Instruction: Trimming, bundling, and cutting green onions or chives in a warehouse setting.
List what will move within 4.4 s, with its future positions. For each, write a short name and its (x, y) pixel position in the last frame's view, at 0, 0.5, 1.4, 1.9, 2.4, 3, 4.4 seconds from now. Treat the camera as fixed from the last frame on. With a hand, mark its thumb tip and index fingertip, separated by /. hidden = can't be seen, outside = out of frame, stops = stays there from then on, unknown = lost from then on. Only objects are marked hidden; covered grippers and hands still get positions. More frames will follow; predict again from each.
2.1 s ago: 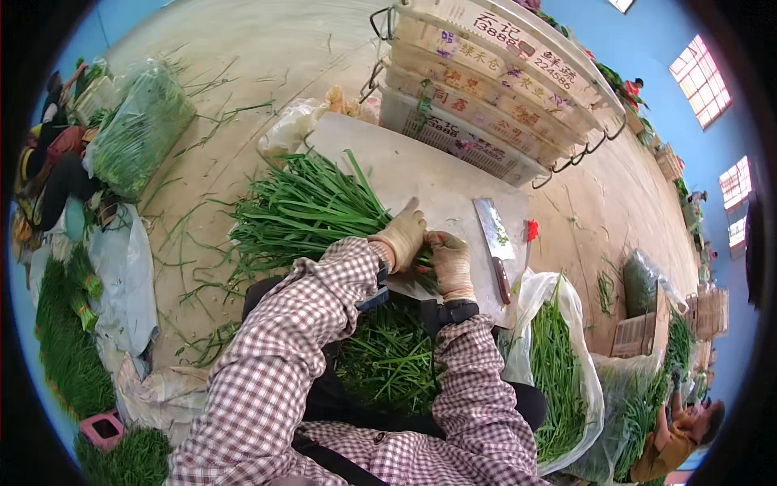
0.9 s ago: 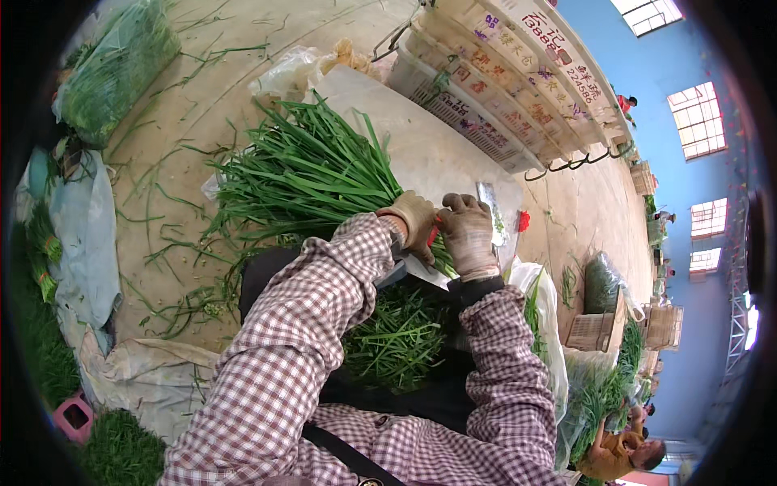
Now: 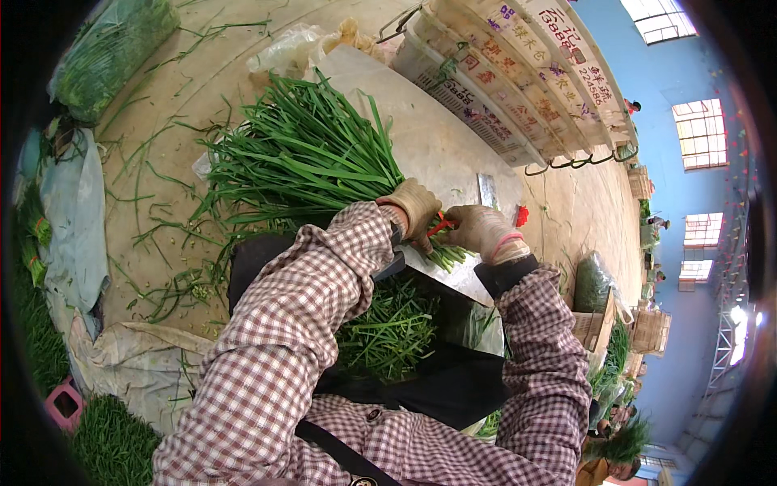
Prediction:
tied bundle of chives: (325, 164) (325, 163) (468, 132) (493, 146) (610, 165) (546, 315) (381, 157)
red ribbon tie: (439, 225) (436, 225) (489, 79) (610, 221) (602, 208) (555, 275) hidden
left hand: (426, 250)/(422, 211) (429, 251)/(429, 214) (498, 178)/(451, 122) (482, 373)/(506, 339) (443, 403)/(459, 377) (531, 286)/(542, 212) (424, 228)/(440, 187)
right hand: (440, 230)/(451, 220) (439, 224)/(459, 219) (505, 100)/(504, 100) (630, 202)/(632, 201) (632, 217)/(630, 214) (604, 269)/(608, 268) (434, 229)/(453, 197)

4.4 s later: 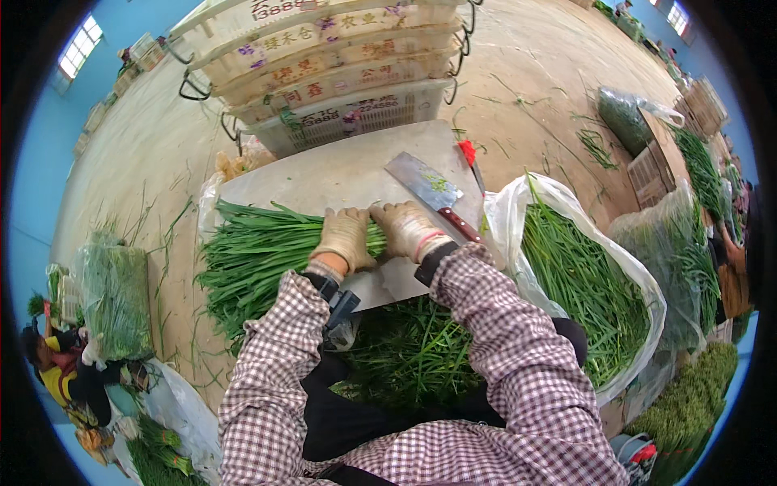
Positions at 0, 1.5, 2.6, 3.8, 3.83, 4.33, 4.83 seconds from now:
tied bundle of chives: (289, 249) (289, 259) (286, 251) (246, 380) (248, 385) (315, 390) (537, 247)
red ribbon tie: hidden hidden (303, 257) (204, 307) (208, 310) (317, 320) (547, 176)
cleaver with wooden handle: (431, 190) (405, 253) (407, 189) (431, 214) (430, 215) (432, 225) (432, 225)
left hand: (373, 260)/(360, 215) (369, 261)/(367, 225) (324, 268)/(306, 212) (175, 371)/(165, 293) (184, 375)/(171, 291) (264, 427)/(286, 279) (444, 419)/(458, 311)
right hand: (383, 253)/(376, 211) (409, 299)/(417, 285) (444, 213)/(438, 201) (458, 244)/(459, 231) (457, 247)/(458, 233) (378, 408)/(354, 288) (471, 353)/(512, 324)

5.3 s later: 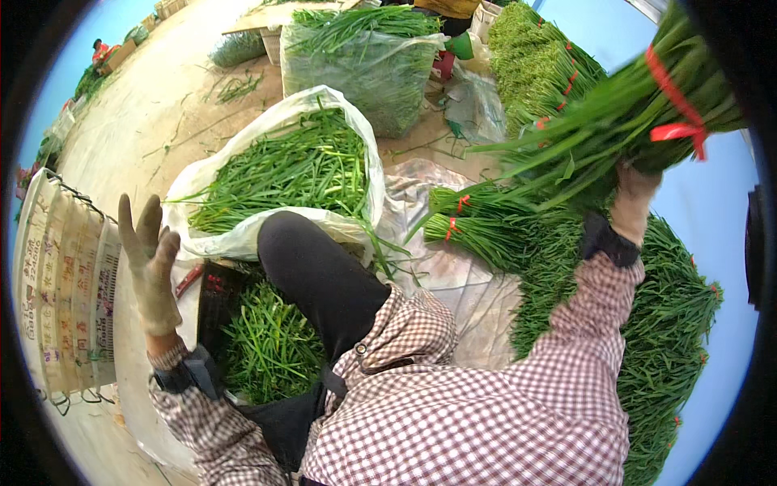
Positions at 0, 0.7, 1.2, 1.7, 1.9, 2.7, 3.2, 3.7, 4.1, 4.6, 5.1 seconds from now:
tied bundle of chives: (619, 115) (474, 257) (489, 261) (467, 261) hidden hidden hidden hidden hidden hidden hidden
red ribbon tie: (677, 103) (440, 256) (455, 252) (444, 266) hidden hidden hidden hidden hidden hidden hidden
cleaver with wooden handle: (165, 302) (165, 302) (165, 302) (165, 302) (165, 302) (166, 306) (145, 301) (139, 290) stops
loose bunch of chives: hidden hidden hidden hidden hidden hidden (240, 204) (248, 205) (235, 188) (217, 219) (130, 171)
left hand: (172, 227)/(130, 191) (109, 281)/(94, 282) (124, 281)/(116, 273) (155, 330)/(126, 326) (183, 311)/(162, 293) (214, 291)/(197, 275) (174, 295)/(172, 281) (227, 262)/(221, 265) (222, 206)/(211, 210) (188, 217)/(188, 210) (46, 202)/(58, 166)
right hand: (599, 144)/(623, 120) (493, 265)/(479, 243) (443, 268)/(448, 242) (451, 207)/(452, 197) (381, 168)/(378, 153) (183, 156)/(185, 156) (227, 225)/(222, 196) (241, 204)/(232, 180) (239, 185)/(228, 167) (227, 219)/(217, 191) (341, 144)/(339, 144)

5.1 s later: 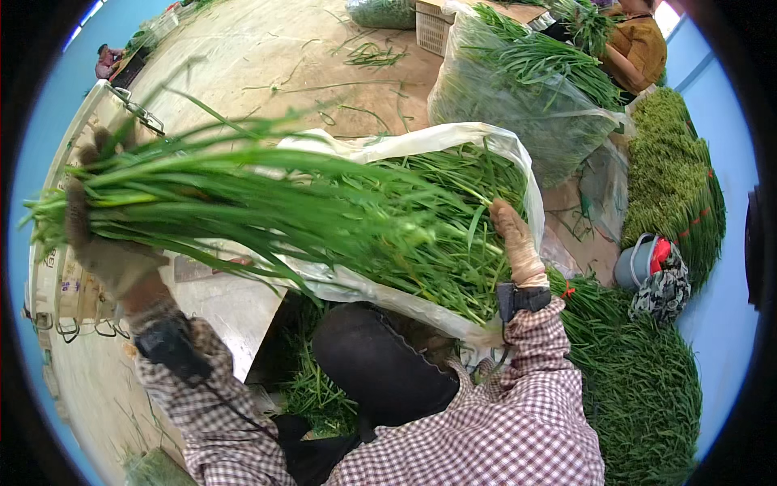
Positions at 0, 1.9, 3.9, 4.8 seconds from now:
loose bunch of chives: (225, 194) (85, 143) hidden (398, 247)
right hand: (500, 211)/(494, 202) (485, 238)/(479, 219) (445, 155)/(441, 135) (492, 205)/(487, 197)

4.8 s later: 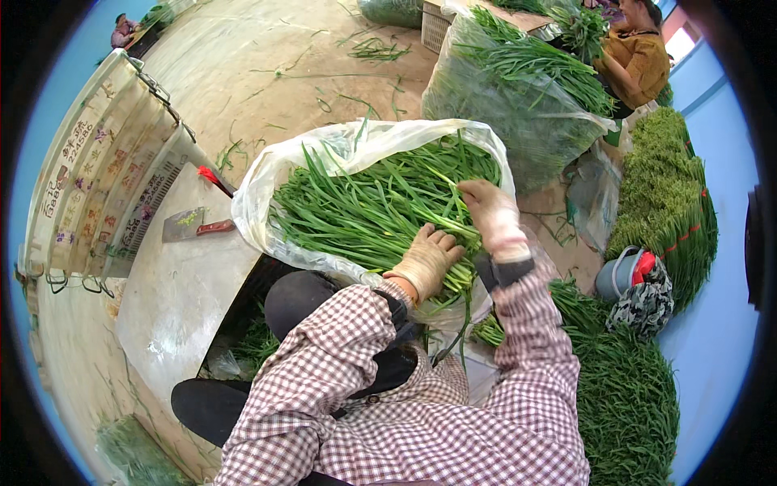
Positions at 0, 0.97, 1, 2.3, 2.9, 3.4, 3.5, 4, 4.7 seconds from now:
loose bunch of chives: (370, 225) (367, 238) (363, 239) (361, 237) (368, 236) (371, 232) (371, 235) (370, 241) (376, 240)
left hand: (434, 275)/(456, 247) (407, 304)/(413, 290) (403, 307)/(409, 296) (419, 247)/(436, 261) (423, 259)/(426, 266) (424, 265)/(428, 270) stops
right hand: (464, 192)/(461, 184) (449, 260)/(460, 212) (443, 271)/(455, 218) (428, 271)/(432, 252) (458, 242)/(464, 238) (454, 264)/(470, 251) (456, 262)/(472, 249) (426, 298)/(428, 287) (434, 288)/(435, 279)

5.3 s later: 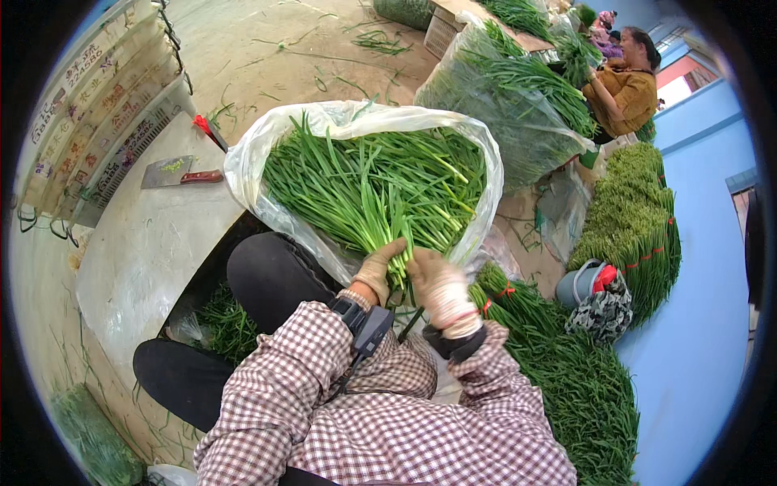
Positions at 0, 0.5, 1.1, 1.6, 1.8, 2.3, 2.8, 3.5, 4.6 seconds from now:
loose bunch of chives: (364, 207) (363, 208) (364, 208) (357, 209) (363, 208) (367, 235) hidden (155, 239) (76, 205)
left hand: (399, 238)/(400, 248) (401, 241)/(402, 246) (396, 239)/(404, 245) (395, 239)/(398, 243) (400, 243)/(402, 247) (378, 279)/(399, 289) unknown
right hand: (411, 263)/(420, 256) (423, 257)/(436, 211) (411, 268)/(406, 251) (425, 266)/(428, 241) (406, 250)/(414, 201) (398, 247)/(414, 202) (396, 245)/(411, 197) (196, 209)/(211, 183) (104, 264)/(101, 231)

